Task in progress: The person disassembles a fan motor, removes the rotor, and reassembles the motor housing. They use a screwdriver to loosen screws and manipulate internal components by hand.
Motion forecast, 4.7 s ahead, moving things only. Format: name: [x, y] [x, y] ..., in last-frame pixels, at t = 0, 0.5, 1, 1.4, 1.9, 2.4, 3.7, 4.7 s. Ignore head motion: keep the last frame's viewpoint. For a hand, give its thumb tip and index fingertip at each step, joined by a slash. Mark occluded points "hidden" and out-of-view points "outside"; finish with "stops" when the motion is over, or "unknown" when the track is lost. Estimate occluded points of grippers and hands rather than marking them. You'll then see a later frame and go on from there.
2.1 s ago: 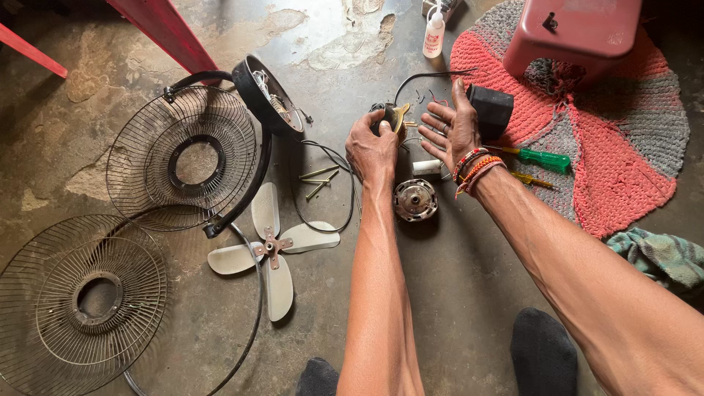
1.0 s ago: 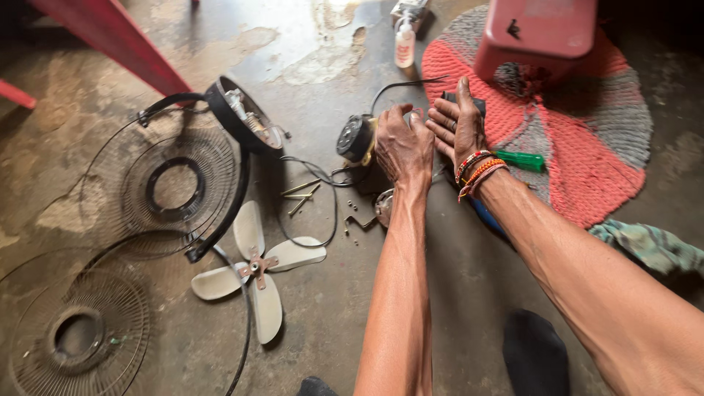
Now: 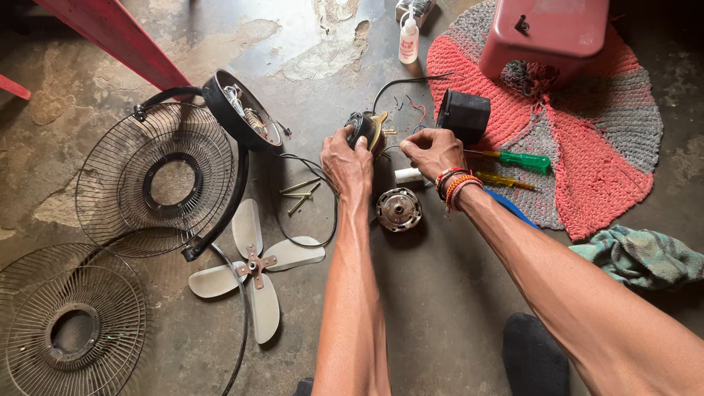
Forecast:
fan motor with copper windings and brass bracket: [367, 131] [365, 135] [368, 133] [355, 129] [360, 137] [351, 145] [357, 150] [357, 150]
small black part: [523, 24] [523, 24] [523, 24] [523, 24] [523, 24] [523, 24] [523, 24] [542, 12]
left hand: [361, 140]/[349, 129] [345, 145]/[341, 151] [392, 151]/[349, 124] [351, 128]/[340, 133] [332, 135]/[352, 146] [328, 137]/[321, 146] [480, 44]/[477, 45] [546, 0]/outside
right hand: [403, 144]/[407, 145] [399, 152]/[404, 148] [410, 149]/[408, 141] [407, 139]/[408, 132] [384, 144]/[380, 126] [389, 147]/[379, 131] [494, 41]/[497, 38] [550, 8]/[551, 3]

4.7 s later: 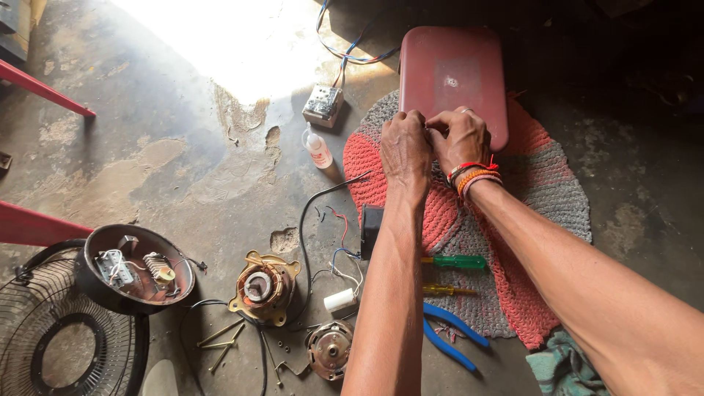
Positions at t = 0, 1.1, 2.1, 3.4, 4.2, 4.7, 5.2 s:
left hand: [423, 129]/[419, 123] [214, 296]/[212, 286] [218, 312]/[215, 298] [236, 315]/[229, 303] [214, 300]/[206, 288] [200, 295]/[214, 279] [213, 311]/[212, 295]
right hand: [431, 132]/[430, 127] [261, 279]/[257, 268] [259, 282]/[257, 274] [256, 288]/[253, 280] stops

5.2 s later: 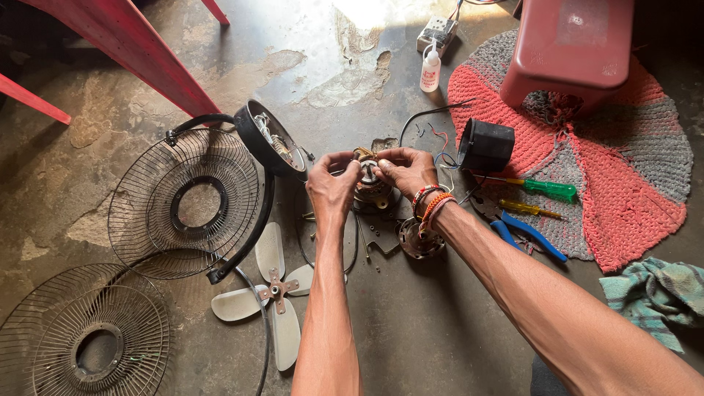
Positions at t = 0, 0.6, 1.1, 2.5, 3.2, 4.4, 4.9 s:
left hand: [353, 165]/[348, 157] [371, 166]/[374, 152] [370, 168]/[364, 146] [372, 179]/[362, 165] [366, 174]/[359, 165] stops

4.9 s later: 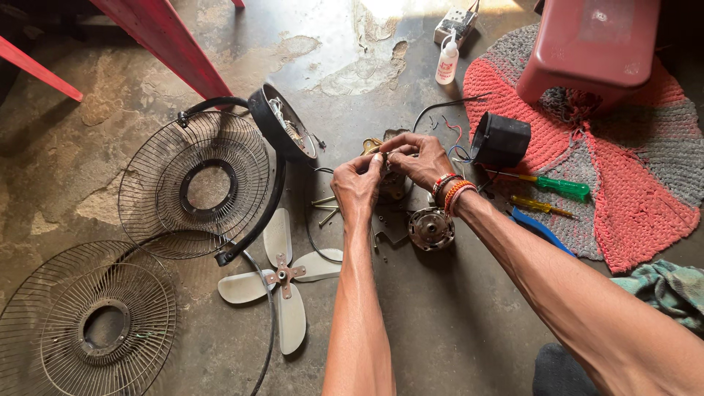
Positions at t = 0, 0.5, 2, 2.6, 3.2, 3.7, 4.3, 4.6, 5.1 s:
round metal motor end cover: [430, 228] [430, 228] [430, 228] [430, 228] [421, 218] [390, 164] [403, 133] [404, 139] [387, 150]
left hand: [377, 156]/[374, 155] [375, 155]/[371, 159] [366, 164]/[362, 156] [397, 192]/[387, 194] [394, 198]/[385, 207] [367, 154]/[363, 160] [398, 170]/[383, 136] [393, 187]/[382, 142] [386, 185]/[374, 145]
right hand: [391, 157]/[384, 149] [387, 162]/[382, 150] [389, 159]/[385, 154] [406, 199]/[410, 191] [416, 243]/[430, 188] [380, 192]/[397, 132] [403, 129]/[410, 131] [413, 124]/[403, 136] [380, 166]/[400, 130]

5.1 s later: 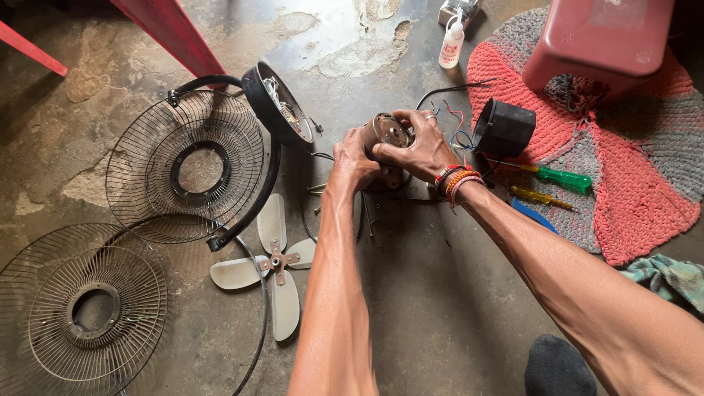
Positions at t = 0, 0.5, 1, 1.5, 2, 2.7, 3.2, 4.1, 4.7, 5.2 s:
fan motor with copper windings and brass bracket: [388, 168] [383, 170] [381, 172] [381, 172] [381, 173] [380, 172] [378, 151] [375, 150] [377, 148] [384, 172]
left hand: [385, 172]/[373, 130] [358, 117]/[372, 133] [370, 131]/[370, 139] [373, 129]/[373, 125] [379, 125]/[365, 128] [378, 126]/[368, 125] [371, 114]/[367, 116] [366, 112]/[368, 104] [336, 111]/[376, 123] [339, 109]/[365, 116]
right hand: [379, 153]/[401, 115] [374, 164]/[391, 116] [370, 170]/[385, 121] [372, 168]/[388, 120] [368, 169]/[390, 118] [375, 168]/[388, 116] [365, 154]/[392, 109] [366, 159]/[391, 114] [364, 165]/[393, 119] [357, 149]/[398, 102]

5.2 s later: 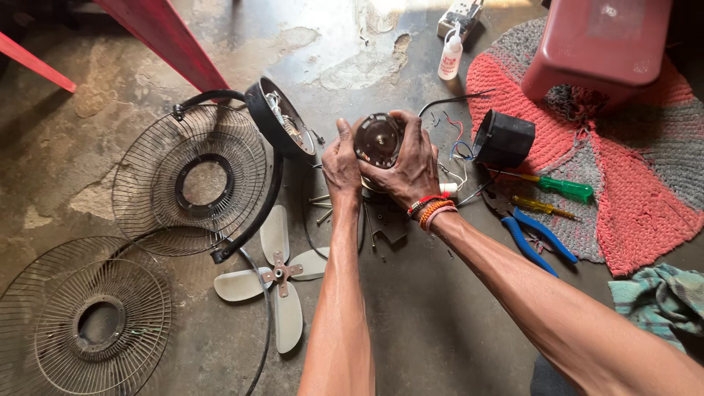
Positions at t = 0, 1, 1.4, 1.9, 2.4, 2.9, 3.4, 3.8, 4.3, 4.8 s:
fan motor with copper windings and brass bracket: [375, 183] [375, 183] [375, 183] [375, 183] [375, 183] [375, 183] [401, 178] [399, 182] [399, 170] [393, 162]
round metal motor end cover: [378, 140] [407, 133] [392, 125] [376, 151] [383, 155] [386, 154] stops
left hand: [339, 122]/[365, 128] [342, 146]/[348, 143] [335, 139]/[353, 147] [351, 149]/[352, 149] [386, 138]/[355, 143] [403, 177]/[370, 125] [401, 175]/[374, 130] [402, 185]/[371, 135] [406, 176]/[370, 137] [404, 163]/[371, 133]
right hand: [357, 161]/[396, 114] [388, 152]/[417, 114] [382, 144]/[406, 105] [369, 178]/[386, 125] [412, 158]/[410, 125] [416, 158]/[410, 131] [396, 147]/[393, 134] [392, 153]/[392, 137] [394, 151]/[391, 136] [398, 145]/[397, 138]

